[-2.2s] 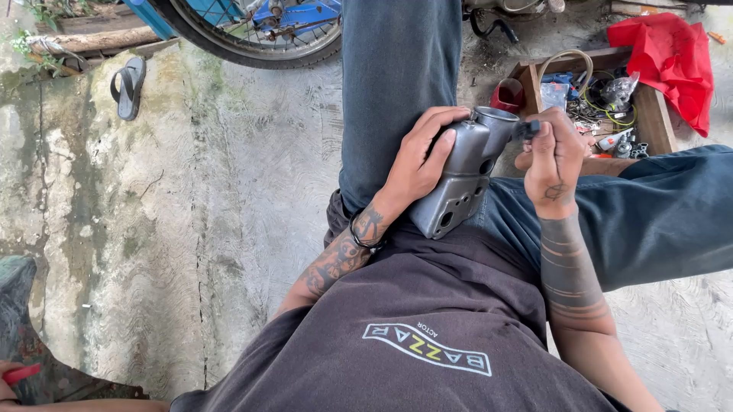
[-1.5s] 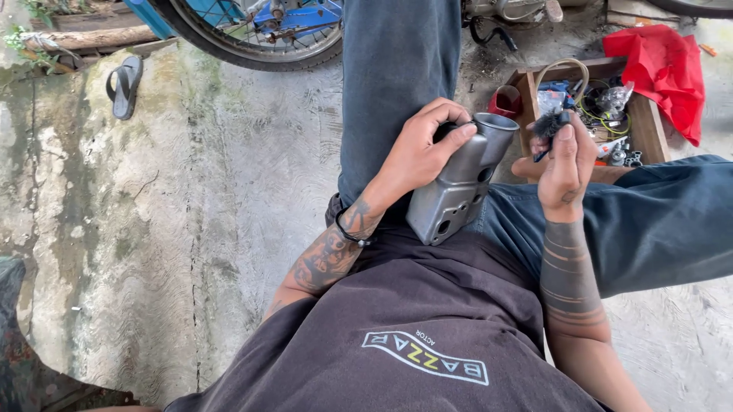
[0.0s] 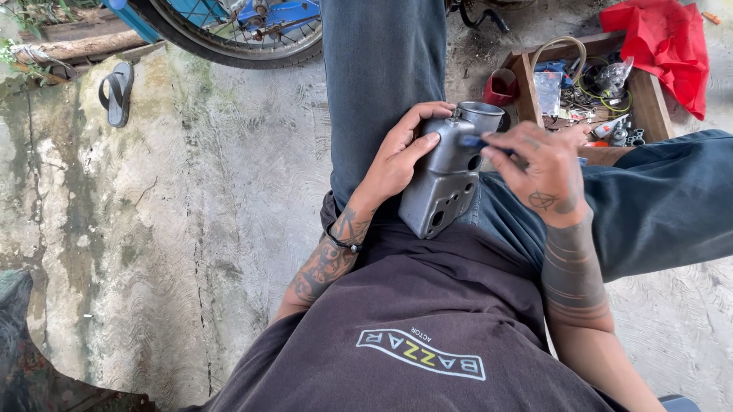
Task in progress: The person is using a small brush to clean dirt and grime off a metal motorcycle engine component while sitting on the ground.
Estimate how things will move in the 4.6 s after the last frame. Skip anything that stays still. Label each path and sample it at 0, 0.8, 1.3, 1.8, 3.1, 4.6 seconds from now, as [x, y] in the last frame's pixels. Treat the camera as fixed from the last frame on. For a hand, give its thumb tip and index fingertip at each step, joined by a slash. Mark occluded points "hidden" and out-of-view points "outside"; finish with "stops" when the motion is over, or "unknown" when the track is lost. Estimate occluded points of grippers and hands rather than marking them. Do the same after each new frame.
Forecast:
small blue cleaning brush: [521, 149] [564, 149] [546, 154] [533, 165] [523, 153] [509, 162]
left hand: [437, 133]/[451, 112] [453, 140]/[460, 112] [453, 138]/[457, 112] [454, 140]/[459, 112] [446, 135]/[450, 110] [448, 134]/[452, 108]
right hand: [487, 149]/[486, 141] [524, 151]/[530, 141] [515, 154]/[521, 147] [502, 160]/[505, 151] [488, 155]/[491, 146] [477, 160]/[478, 152]

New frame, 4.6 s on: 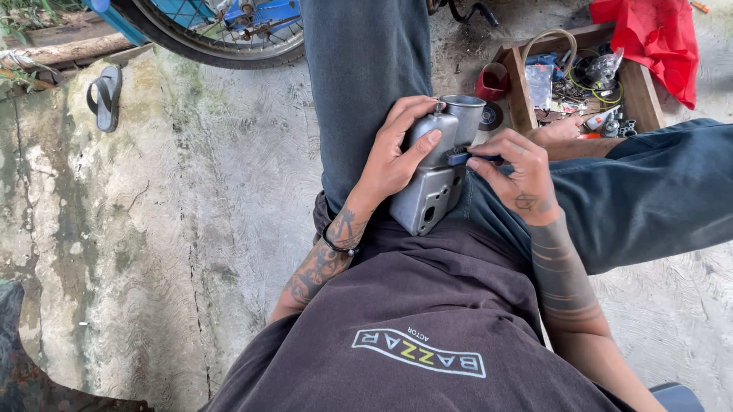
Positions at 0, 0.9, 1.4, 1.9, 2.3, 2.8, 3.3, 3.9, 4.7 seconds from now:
silver metal engine component: [434, 165] [437, 166] [437, 165] [435, 167] [436, 166] [445, 163] [452, 155] [449, 166] [439, 171]
small blue cleaning brush: [499, 158] [541, 148] [486, 168] [492, 169] [502, 160] [530, 207] [577, 235] [528, 99] [513, 107]
left hand: [436, 132]/[440, 106] [440, 135]/[445, 108] [424, 139]/[438, 109] [411, 138]/[439, 108] [427, 142]/[440, 106] [433, 138]/[443, 107] [437, 137]/[448, 106] [435, 144]/[447, 112] [399, 138]/[440, 113]
right hand: [467, 157]/[468, 149] [507, 151]/[512, 144] [452, 175]/[452, 167] [461, 165]/[463, 155] [481, 153]/[485, 145] [489, 224]/[521, 198] [420, 324]/[430, 285] [500, 114]/[494, 109] [462, 125]/[469, 120]

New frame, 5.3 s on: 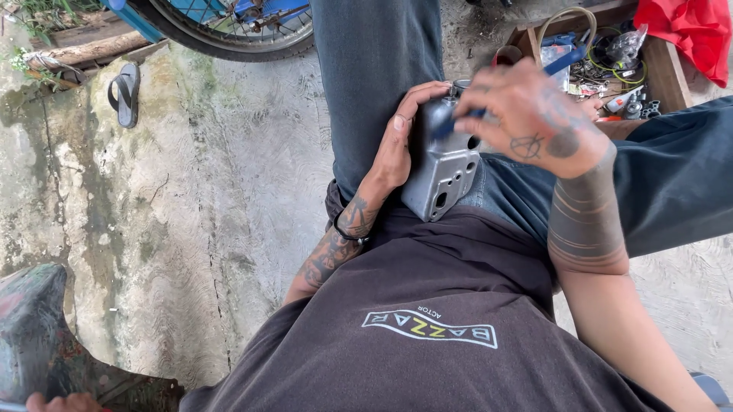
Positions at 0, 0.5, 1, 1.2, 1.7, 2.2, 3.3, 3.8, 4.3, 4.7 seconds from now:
small blue cleaning brush: [510, 94] [516, 97] [513, 103] [515, 100] [514, 100] [512, 100] [518, 126] [521, 122] [519, 121] [517, 127]
left hand: [396, 119]/[447, 92] [398, 120]/[448, 93] [398, 121]/[448, 93] [398, 122]/[448, 93] [408, 117]/[449, 93] stops
right hand: [451, 133]/[457, 127] [457, 129]/[468, 123] [453, 130]/[466, 127] [458, 123]/[466, 119] [457, 124]/[463, 121] [450, 132]/[457, 129] [462, 132]/[463, 125] [464, 127]/[473, 121] [460, 123]/[467, 116] [459, 140]/[462, 138]

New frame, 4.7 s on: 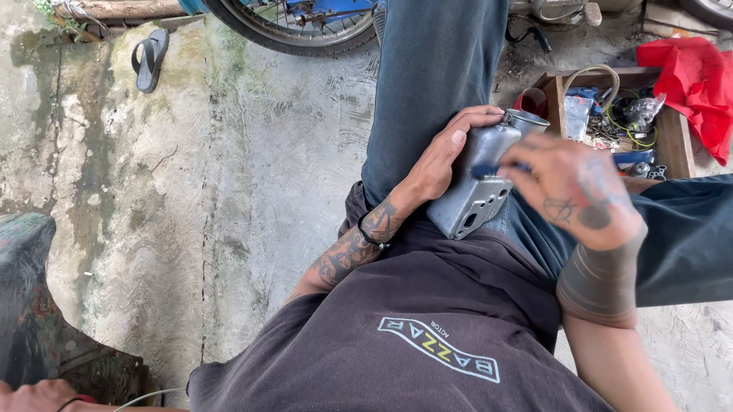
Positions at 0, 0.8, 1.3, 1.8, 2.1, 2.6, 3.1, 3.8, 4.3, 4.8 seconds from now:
small blue cleaning brush: [562, 164] [558, 171] [558, 170] [558, 172] [566, 150] [573, 144] [560, 164] [566, 144] [562, 146] [564, 156]
right hand: [503, 165]/[504, 164] [506, 164]/[504, 159] [510, 162]/[508, 157] [507, 163]/[510, 162] [511, 154]/[515, 149] [509, 157]/[512, 151] [510, 160]/[511, 155] [510, 159]/[510, 154] [511, 157]/[519, 151] [515, 163]/[524, 163]

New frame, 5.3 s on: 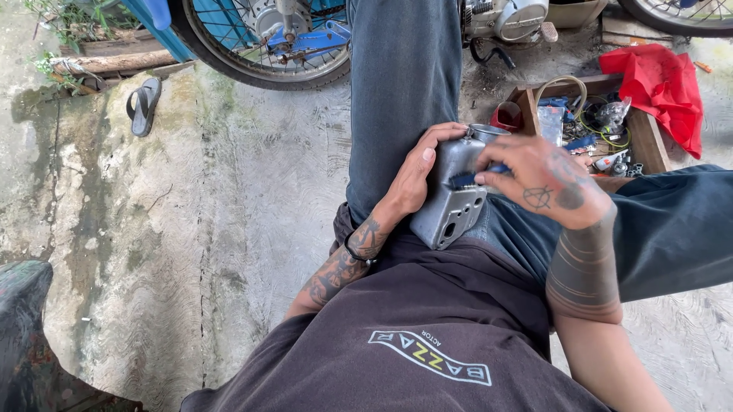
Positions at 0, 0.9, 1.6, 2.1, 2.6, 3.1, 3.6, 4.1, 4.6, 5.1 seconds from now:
small blue cleaning brush: [522, 161] [533, 138] [521, 155] [523, 158] [523, 162] [521, 166] [522, 158] [521, 162] [518, 159] [523, 147]
right hand: [476, 169]/[484, 165] [480, 149]/[485, 144] [474, 162]/[478, 155] stops

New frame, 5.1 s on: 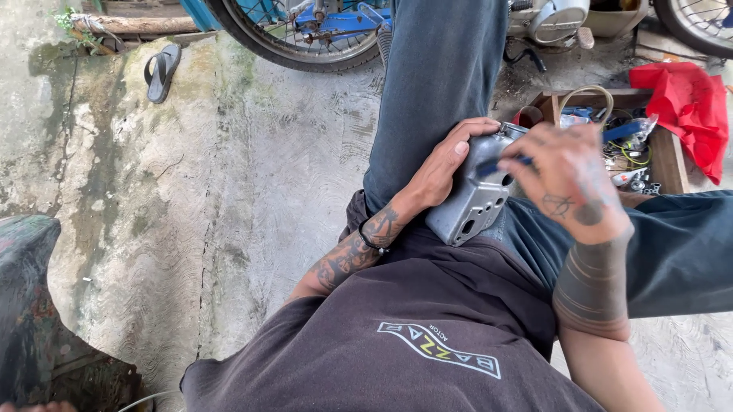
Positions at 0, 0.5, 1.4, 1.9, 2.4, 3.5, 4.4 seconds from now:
silver metal engine component: [476, 184] [480, 184] [479, 184] [478, 182] [480, 183] [478, 181] [501, 171]
small blue cleaning brush: [558, 149] [578, 139] [585, 140] [546, 161] [574, 153] [572, 155] [609, 141]
right hand: [502, 159]/[507, 153] [511, 150]/[518, 145] [518, 150]/[525, 143] [499, 171]/[505, 163] [516, 159]/[525, 154] [521, 160]/[530, 152] [559, 145]/[565, 143]

